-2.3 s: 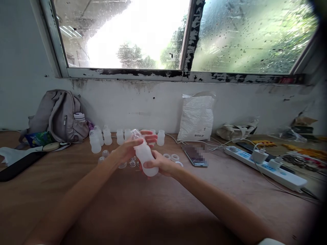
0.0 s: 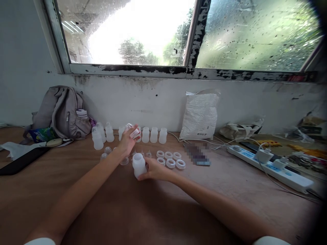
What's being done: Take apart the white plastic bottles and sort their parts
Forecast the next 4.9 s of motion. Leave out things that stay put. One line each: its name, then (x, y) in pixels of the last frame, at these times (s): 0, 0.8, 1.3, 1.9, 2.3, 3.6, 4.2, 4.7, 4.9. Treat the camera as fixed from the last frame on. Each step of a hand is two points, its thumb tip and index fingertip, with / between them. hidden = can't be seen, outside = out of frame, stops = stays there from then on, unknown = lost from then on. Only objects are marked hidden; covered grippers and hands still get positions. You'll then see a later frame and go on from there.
white plastic bottle body: (139, 166) (155, 139) (165, 141) stops
clear dome cap: (130, 129) (125, 113) (136, 123) (155, 178) (154, 177) (158, 169) (152, 172) (150, 175) (117, 167)
white screw ring: (135, 133) (120, 119) (129, 125) (149, 178) (149, 176) (141, 175) (143, 181) stops
clear silicone nipple: hidden (123, 114) (134, 124) hidden hidden (141, 172) (142, 174) stops
left hand: (136, 127)/(135, 128) (126, 121)/(122, 112) (133, 132)/(130, 122) (151, 186)/(150, 171) (150, 182)/(150, 171) (141, 181)/(142, 169) (148, 185)/(149, 166) (144, 182)/(147, 169) (118, 173)/(120, 162)
right hand: (138, 179)/(138, 165) (153, 143)/(155, 137) (163, 145)/(167, 140) (151, 174)/(149, 172) (153, 170)/(154, 176) (156, 177)/(154, 167) (153, 183)/(150, 168) (155, 183)/(150, 168) (155, 182)/(149, 172)

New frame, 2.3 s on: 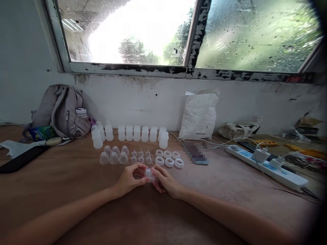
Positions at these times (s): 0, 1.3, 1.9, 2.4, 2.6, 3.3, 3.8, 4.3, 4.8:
clear dome cap: (153, 175) (157, 168) (152, 171) (149, 173) (116, 165) (99, 167) stops
white screw ring: (148, 174) (141, 174) (142, 179) (142, 179) (142, 179) (141, 178) (140, 177) (140, 176) (141, 180)
clear silicone nipple: hidden (141, 171) (141, 172) (142, 174) (142, 174) (141, 175) (140, 173) (143, 173) (144, 177)
left hand: (149, 180)/(149, 170) (141, 179)/(142, 167) (147, 183)/(149, 165) (143, 180)/(146, 167) (118, 171)/(119, 160) (99, 170)/(98, 161) (124, 179)/(128, 168) (143, 181)/(142, 169) (143, 187)/(144, 173)
right hand: (152, 168)/(153, 174) (155, 176)/(153, 166) (152, 181)/(150, 167) (154, 182)/(149, 167) (154, 180)/(148, 170) (143, 181)/(143, 174) (142, 173)/(141, 172) (144, 173)/(145, 173) (143, 178)/(143, 179)

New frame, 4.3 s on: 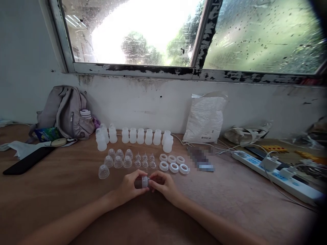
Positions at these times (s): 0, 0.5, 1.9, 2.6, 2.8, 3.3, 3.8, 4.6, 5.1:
white screw ring: (145, 182) (146, 187) (146, 182) (146, 182) (143, 178) (144, 180) (145, 179) (154, 170) (153, 175)
clear silicone nipple: (149, 181) (149, 186) (149, 182) (146, 182) (143, 178) (142, 180) (142, 179) (139, 172) (138, 171)
left hand: (148, 189)/(147, 176) (148, 194)/(149, 180) (150, 191)/(148, 179) (150, 191)/(148, 177) (147, 186)/(146, 173) (147, 188)/(146, 173) (148, 187)/(145, 174) (140, 175)/(143, 171) (137, 171)/(140, 166)
right hand: (149, 181)/(150, 180) (148, 186)/(148, 187) (149, 184)/(149, 183) (148, 184)/(147, 182) (150, 183)/(147, 178) (149, 182)/(148, 179) (150, 181)/(150, 177) (152, 174)/(155, 166) (153, 181)/(151, 170)

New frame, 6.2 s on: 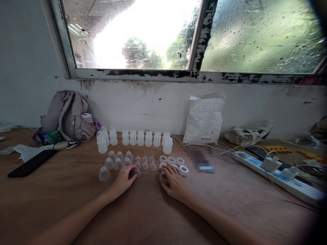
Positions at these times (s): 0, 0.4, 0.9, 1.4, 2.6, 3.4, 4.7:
white plastic bottle body: (113, 138) (113, 138) (113, 138) (113, 136) (152, 174) (150, 170) (149, 153)
clear dome cap: (112, 129) (112, 129) (112, 127) (112, 126) (146, 153) (142, 150) (131, 142)
white screw ring: (113, 132) (113, 132) (113, 131) (113, 130) (147, 160) (144, 157) (136, 146)
left hand: (136, 174)/(138, 170) (136, 170)/(138, 166) (115, 125)/(115, 125) (116, 124)/(114, 124) (151, 142)/(149, 141) (147, 138)/(146, 135) (132, 132)/(132, 136)
right hand: (162, 180)/(159, 171) (163, 179)/(160, 173) (163, 181)/(159, 173) (164, 180)/(159, 173) (143, 170)/(142, 169) (147, 173)/(140, 174) (155, 148)/(148, 150)

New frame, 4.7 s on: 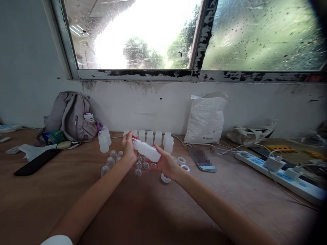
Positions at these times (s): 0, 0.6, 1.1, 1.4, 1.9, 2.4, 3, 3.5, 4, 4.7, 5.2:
white plastic bottle body: (150, 152) (150, 157) (150, 157) (159, 152) (162, 143) (159, 143) stops
clear dome cap: (132, 142) (134, 142) (140, 142) (137, 136) (149, 174) (143, 166) (148, 161) (149, 158) (154, 177) (156, 182) (154, 188)
white screw ring: (137, 145) (139, 146) (143, 147) (143, 140) (146, 180) (140, 173) (148, 167) (146, 162) (147, 176) (150, 182) (149, 187)
left hand: (133, 131)/(133, 135) (136, 132)/(135, 137) (145, 136)/(142, 135) (144, 136)/(143, 131) (151, 183)/(154, 176) (147, 174)/(148, 168) (152, 166)/(153, 160) (152, 164)/(152, 155) (153, 183)/(151, 168) (151, 191)/(151, 176) (149, 197)/(149, 184)
right hand: (155, 147)/(149, 149) (152, 153)/(147, 153) (148, 166)/(149, 157) (156, 147)/(154, 146) (160, 140)/(164, 132) (155, 143)/(156, 136) (157, 143)/(158, 136) (157, 141)/(158, 135) (152, 180)/(150, 172) (154, 176)/(151, 182) (152, 179)/(155, 193)

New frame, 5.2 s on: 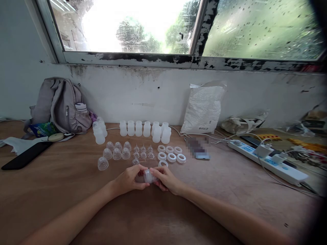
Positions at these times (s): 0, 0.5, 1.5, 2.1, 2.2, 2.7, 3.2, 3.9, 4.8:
clear dome cap: (153, 177) (152, 176) (161, 165) (152, 175) (151, 177) (118, 155) (113, 163) stops
clear silicone nipple: hidden hidden (144, 173) (145, 176) (145, 176) (145, 176) (145, 177) (148, 177) (149, 178)
left hand: (147, 185)/(147, 173) (146, 183)/(145, 171) (142, 183)/(146, 170) (146, 185)/(149, 166) (145, 184)/(150, 169) (120, 160)/(124, 150) (111, 168)/(117, 161) (143, 187)/(146, 172) (146, 187)/(146, 172)
right hand: (150, 168)/(153, 181) (151, 170)/(146, 174) (158, 170)/(162, 160) (153, 181)/(155, 169) (155, 182)/(155, 172) (151, 180)/(148, 169) (150, 183)/(146, 172) (149, 180)/(147, 176) (151, 178)/(150, 177)

